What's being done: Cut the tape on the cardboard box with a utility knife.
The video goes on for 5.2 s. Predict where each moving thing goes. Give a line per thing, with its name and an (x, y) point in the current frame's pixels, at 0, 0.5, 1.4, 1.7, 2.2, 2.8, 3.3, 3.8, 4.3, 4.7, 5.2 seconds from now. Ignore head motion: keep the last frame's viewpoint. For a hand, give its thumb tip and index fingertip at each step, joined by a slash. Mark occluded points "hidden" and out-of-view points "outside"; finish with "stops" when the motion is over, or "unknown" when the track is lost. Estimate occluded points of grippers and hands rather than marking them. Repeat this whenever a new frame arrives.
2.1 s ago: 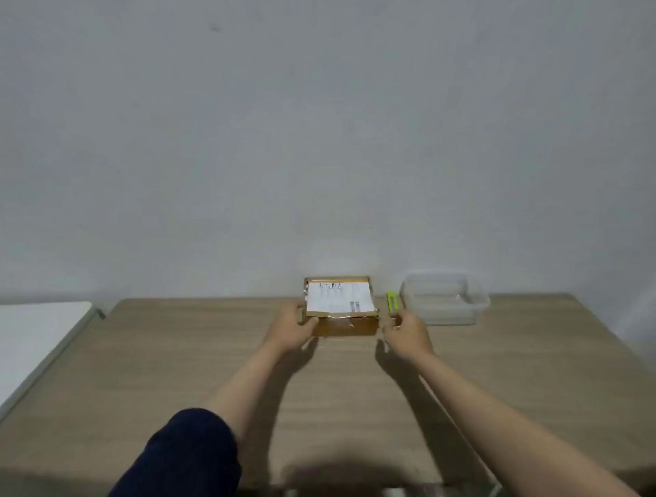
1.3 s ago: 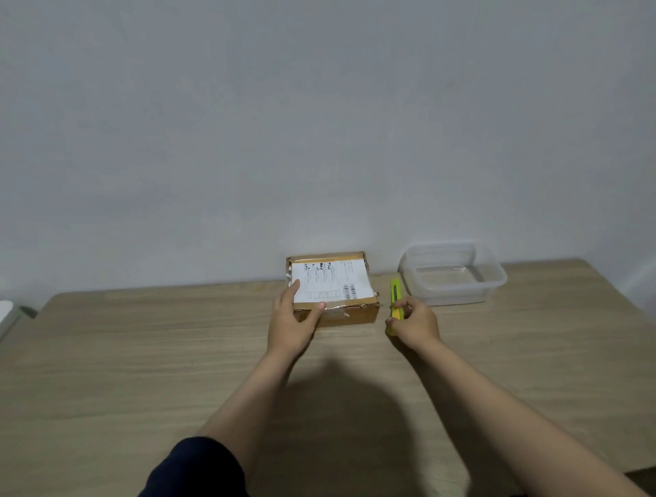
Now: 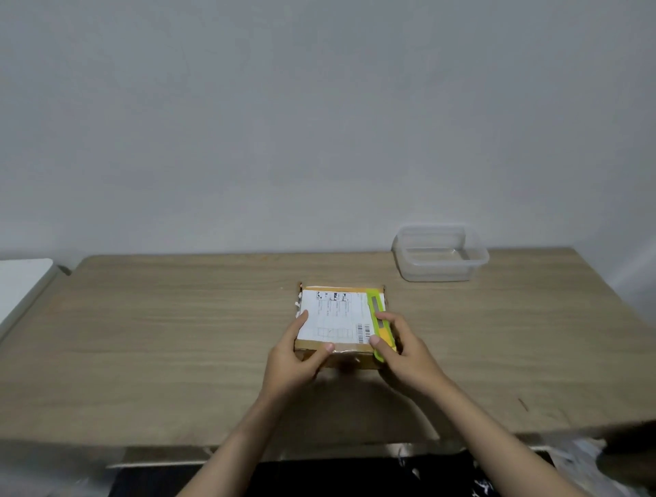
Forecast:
cardboard box with white label: (341, 324) (346, 353) (346, 354) (345, 353) (345, 352) (347, 360) (352, 356) (358, 355) (358, 355) (359, 353) (364, 361)
yellow-green utility knife: (380, 324) (411, 363) (416, 349) (408, 350) (405, 360) (423, 385) (426, 389) (424, 355) (417, 352) (427, 367) (455, 374)
left hand: (329, 348)/(309, 314) (330, 379)/(308, 341) (331, 378)/(308, 341) (330, 379)/(307, 341) (331, 376)/(304, 341) (323, 378)/(310, 352) (336, 398)/(317, 344) (344, 401)/(324, 356) (345, 401)/(322, 357) (346, 400)/(321, 356) (364, 418)/(334, 371)
right hand: (371, 337)/(374, 315) (417, 387)/(415, 353) (422, 358)/(412, 333) (416, 362)/(407, 338) (415, 373)/(406, 357) (430, 399)/(419, 371) (428, 399)/(420, 374) (430, 365)/(421, 339) (423, 359)/(413, 337) (437, 371)/(420, 352) (466, 380)/(447, 359)

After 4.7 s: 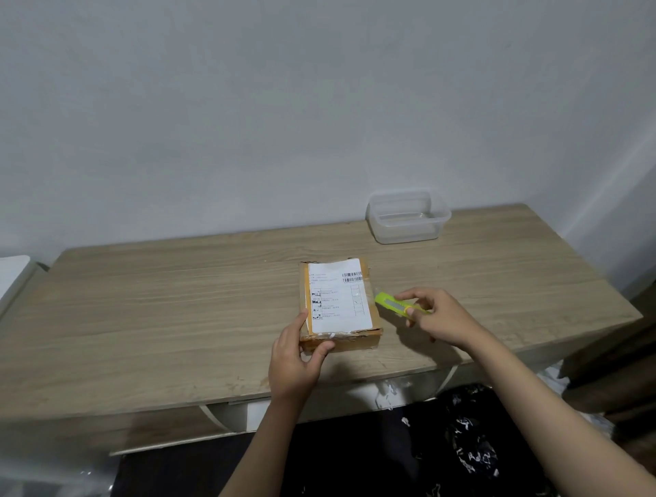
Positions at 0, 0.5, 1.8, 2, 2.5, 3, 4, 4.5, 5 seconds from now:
cardboard box with white label: (340, 302) (345, 305) (362, 316) stops
yellow-green utility knife: (401, 306) (424, 308) (427, 312) (423, 311) (415, 313) (409, 309) (407, 314) (409, 323) (418, 336)
left hand: (332, 343)/(307, 310) (349, 354)/(320, 319) (357, 352)/(321, 309) stops
right hand: (409, 309)/(394, 295) (433, 312)/(417, 296) (437, 323)/(426, 300) (432, 321)/(421, 299) (425, 326)/(417, 309) (419, 324)/(413, 312) (418, 332)/(411, 317) (415, 345)/(410, 330) (430, 353)/(421, 335)

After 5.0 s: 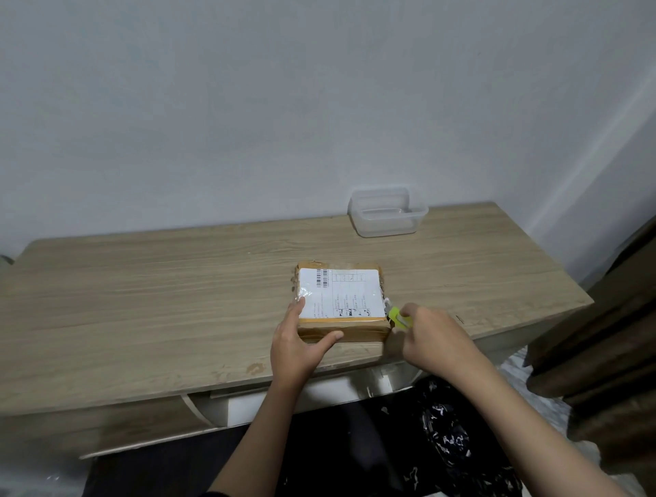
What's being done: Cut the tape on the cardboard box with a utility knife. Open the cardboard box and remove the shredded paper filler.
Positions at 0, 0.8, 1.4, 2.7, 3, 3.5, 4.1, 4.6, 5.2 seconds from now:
cardboard box with white label: (342, 300) (340, 300) (340, 300) (302, 277) (300, 274) (283, 273) (283, 274) (284, 269) (301, 287)
yellow-green utility knife: (400, 319) (392, 290) (396, 312) (375, 285) (373, 277) (354, 243) (333, 215) stops
left hand: (341, 334)/(304, 297) (340, 333)/(301, 300) (341, 332)/(302, 299) (347, 309)/(271, 289) (310, 316)/(272, 276) (253, 309)/(228, 283) (254, 311)/(231, 282) (261, 308)/(235, 276) (288, 315)/(258, 298)
right hand: (411, 333)/(402, 318) (403, 308)/(393, 291) (408, 326)/(397, 312) (382, 299)/(368, 276) (380, 294)/(367, 272) (356, 256)/(354, 242) (332, 234)/(332, 228) (309, 296)/(305, 266) (335, 218)/(338, 216)

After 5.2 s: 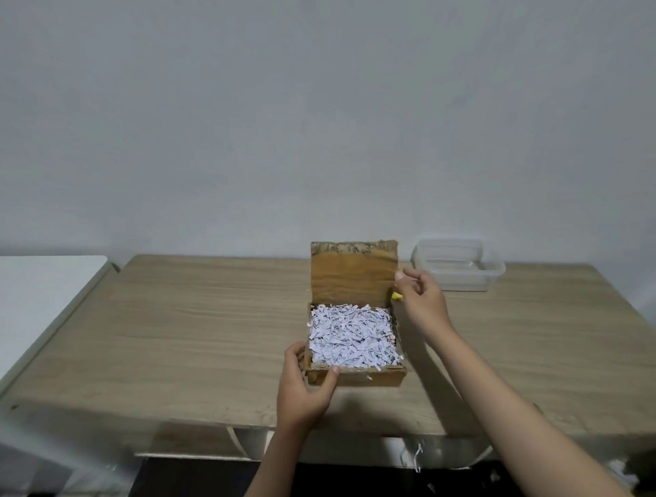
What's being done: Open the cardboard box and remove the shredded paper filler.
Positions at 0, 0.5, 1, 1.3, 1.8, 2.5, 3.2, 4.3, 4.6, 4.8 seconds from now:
cardboard box with white label: (355, 340) (356, 340) (353, 342) (353, 342) (353, 342) (353, 342) (355, 320) (348, 344) stops
white shredded paper: (353, 336) (354, 335) (353, 331) (356, 330) (355, 330) (355, 331) (359, 313) (417, 268) (502, 300) (520, 337)
left hand: (337, 368)/(311, 344) (338, 330)/(314, 307) (344, 358)/(333, 313) (352, 360)/(340, 313) (349, 359)/(342, 315) (345, 358)/(343, 318) (343, 344)/(351, 300) (404, 298)/(408, 251) (486, 331)/(488, 285) (520, 369)/(505, 323)
right hand: (398, 272)/(402, 270) (379, 314)/(383, 297) (362, 362)/(370, 305) (357, 361)/(364, 309) (357, 362)/(363, 318) (359, 365)/(361, 320) (362, 350)/(369, 299) (427, 303)/(426, 253) (510, 340)/(504, 285) (533, 374)/(519, 323)

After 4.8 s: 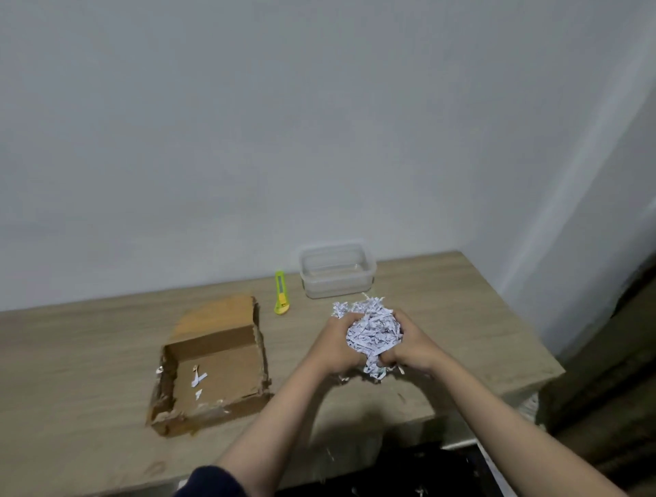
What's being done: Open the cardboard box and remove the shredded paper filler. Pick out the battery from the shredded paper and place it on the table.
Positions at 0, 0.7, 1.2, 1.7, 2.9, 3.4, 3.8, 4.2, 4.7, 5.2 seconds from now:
white shredded paper: (373, 334) (378, 347) (371, 346) (360, 344) (363, 342) (366, 347) stops
green battery pack with cardboard backing: hidden (378, 378) (378, 378) (378, 378) (368, 381) (414, 306) (440, 296) (435, 290) (448, 301) (448, 301)
left hand: (370, 365)/(365, 322) (368, 348)/(364, 321) (351, 361)/(346, 345) (360, 359)/(349, 333) (339, 374)/(340, 350) (339, 375)/(339, 350) (340, 374)/(340, 350) (342, 372)/(341, 349) (354, 377)/(346, 356) (351, 378)/(344, 354)
right hand: (383, 367)/(379, 320) (393, 338)/(383, 319) (403, 348)/(398, 348) (380, 343)/(368, 325) (377, 378)/(373, 369) (417, 305)/(420, 298) (444, 297)/(443, 290) (432, 294)/(432, 283) (396, 351)/(389, 343) (364, 344)/(351, 343)

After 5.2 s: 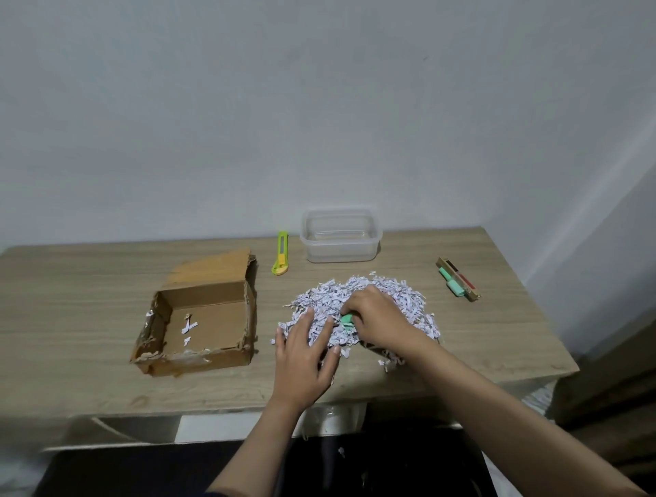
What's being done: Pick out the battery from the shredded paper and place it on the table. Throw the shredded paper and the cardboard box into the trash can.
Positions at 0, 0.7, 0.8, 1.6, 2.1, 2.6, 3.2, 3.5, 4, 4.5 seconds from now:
green battery pack with cardboard backing: (350, 321) (364, 300) (363, 294) (477, 259) (466, 271) (480, 276) stops
left hand: (335, 345)/(332, 321) (334, 343)/(330, 321) (334, 343)/(330, 321) (333, 341)/(330, 324) (333, 339)/(330, 319) (315, 327)/(281, 308) (310, 300)/(291, 286) (335, 286)/(321, 274) (336, 303)/(324, 284) (351, 317)/(349, 295)
right hand: (354, 313)/(341, 311) (370, 295)/(364, 278) (372, 295)/(372, 278) (481, 249)/(476, 236) (470, 262)/(466, 254) (418, 307)/(429, 285) (407, 279)/(416, 270) (375, 271)/(369, 268) (378, 360)/(407, 305) (369, 327)/(378, 296)

